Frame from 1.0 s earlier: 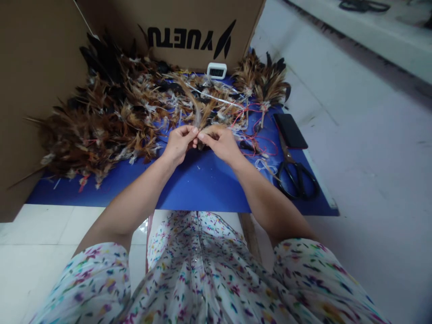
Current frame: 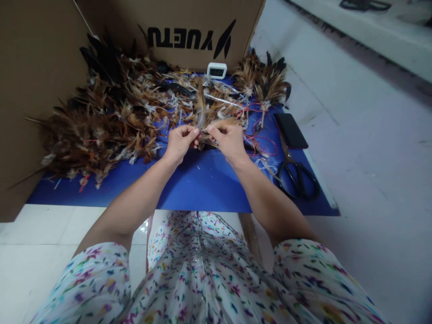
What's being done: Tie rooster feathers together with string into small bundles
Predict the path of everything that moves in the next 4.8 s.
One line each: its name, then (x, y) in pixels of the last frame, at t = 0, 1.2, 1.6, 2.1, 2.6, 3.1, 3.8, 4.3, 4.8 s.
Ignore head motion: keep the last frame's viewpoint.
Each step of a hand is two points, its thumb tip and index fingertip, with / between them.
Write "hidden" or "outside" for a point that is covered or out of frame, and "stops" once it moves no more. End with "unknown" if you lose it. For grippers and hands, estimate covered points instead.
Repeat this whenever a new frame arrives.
small bunch of brown rooster feathers: (202, 115) (202, 112) (190, 106) (190, 107) (192, 110) (204, 120) stops
left hand: (203, 128)/(199, 135) (197, 123)/(195, 131) (191, 116)/(189, 127) (190, 116)/(188, 127) (195, 122)/(191, 129) (203, 134)/(203, 135) stops
right hand: (208, 127)/(209, 135) (218, 114)/(215, 125) (208, 143)/(206, 143) (210, 137)/(209, 140) (207, 133)/(211, 128) (212, 124)/(217, 119) (211, 124)/(214, 118) (202, 131)/(204, 134) (204, 130)/(205, 132)

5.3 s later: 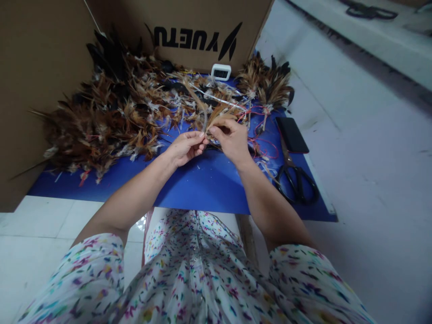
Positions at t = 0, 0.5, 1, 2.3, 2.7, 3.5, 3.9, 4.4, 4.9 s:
small bunch of brown rooster feathers: (207, 119) (208, 119) (208, 118) (185, 105) (185, 105) (203, 114) (204, 114) (211, 116) (213, 119)
left hand: (208, 135)/(204, 139) (209, 136)/(205, 140) (208, 136)/(204, 140) (188, 119)/(186, 123) (188, 119)/(185, 124) (203, 129)/(198, 135) (203, 126)/(198, 133) (201, 129)/(200, 135) (202, 130)/(201, 134)
right hand: (209, 127)/(208, 128) (208, 128)/(208, 129) (207, 130)/(207, 131) (202, 149)/(202, 150) (202, 143)/(204, 145) (208, 125)/(209, 128) stops

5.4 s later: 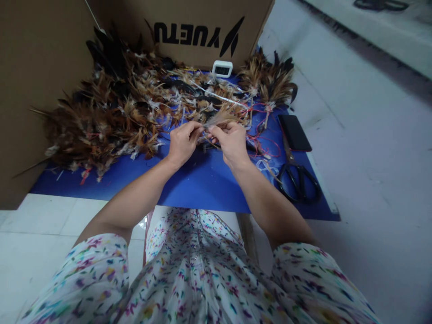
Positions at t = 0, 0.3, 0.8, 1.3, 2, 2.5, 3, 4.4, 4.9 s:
small bunch of brown rooster feathers: (215, 120) (215, 120) (210, 115) (193, 101) (194, 102) (195, 104) (202, 110) (200, 111) (204, 113)
left hand: (202, 128)/(202, 133) (202, 128)/(202, 132) (201, 125)/(199, 132) (192, 112)/(191, 123) (194, 111)/(190, 124) (196, 113)/(191, 125) (204, 119)/(196, 130) (203, 122)/(196, 129) (202, 126)/(197, 132)
right hand: (207, 124)/(211, 128) (205, 126)/(211, 129) (204, 127)/(210, 128) (202, 144)/(199, 142) (204, 137)/(205, 139) (208, 128)/(211, 128) (206, 126)/(212, 127) (197, 138)/(201, 135) (197, 139)/(200, 140)

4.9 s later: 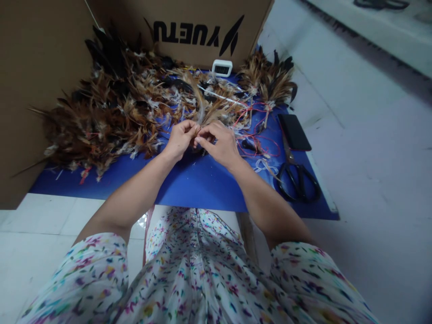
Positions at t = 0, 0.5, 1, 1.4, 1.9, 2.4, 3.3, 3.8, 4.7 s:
small bunch of brown rooster feathers: (203, 112) (205, 113) (205, 113) (208, 113) (207, 113) (218, 123) (219, 135) stops
left hand: (202, 125)/(196, 132) (205, 123)/(197, 133) (205, 123)/(196, 133) (205, 124)/(198, 134) (205, 126)/(198, 134) (204, 131)/(201, 137) (206, 134)/(202, 141) stops
right hand: (196, 139)/(199, 139) (200, 132)/(204, 136) (199, 129)/(205, 133) (198, 132)/(203, 136) (208, 121)/(212, 127) (236, 106)/(235, 109) (209, 128)/(216, 128) (207, 129)/(214, 128) (210, 136)/(222, 132)

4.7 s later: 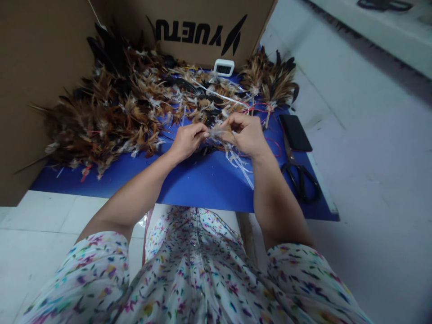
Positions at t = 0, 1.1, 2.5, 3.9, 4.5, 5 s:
small bunch of brown rooster feathers: (221, 135) (208, 113) (187, 97) (187, 98) (206, 111) (212, 116)
left hand: (209, 132)/(205, 139) (203, 118)/(197, 127) (191, 107)/(186, 120) (191, 108)/(185, 120) (199, 120)/(196, 127) (200, 124)/(199, 129)
right hand: (212, 136)/(224, 132) (220, 114)/(223, 122) (206, 132)/(206, 135) (200, 132)/(206, 127) (204, 122)/(209, 124) (205, 121)/(211, 126)

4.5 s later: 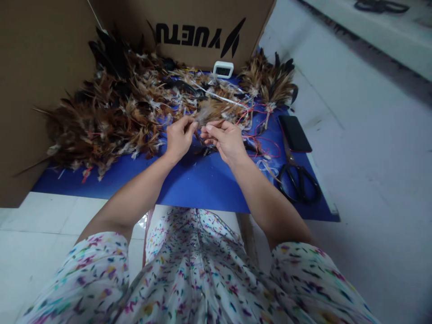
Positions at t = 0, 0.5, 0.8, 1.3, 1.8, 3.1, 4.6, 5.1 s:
small bunch of brown rooster feathers: (205, 112) (211, 117) (213, 120) (213, 120) (173, 80) (186, 90) (204, 105) (203, 106)
left hand: (199, 122)/(195, 129) (199, 126)/(199, 130) (200, 127)/(201, 130) (200, 126)/(199, 130) (171, 98)/(172, 106) (179, 107)/(180, 113) (200, 119)/(195, 129) (202, 119)/(197, 130)
right hand: (203, 123)/(209, 125) (205, 123)/(211, 127) (204, 126)/(210, 130) (203, 125)/(209, 129) (180, 164)/(173, 161) (202, 149)/(202, 152) (213, 120)/(214, 120) (208, 123)/(210, 122)

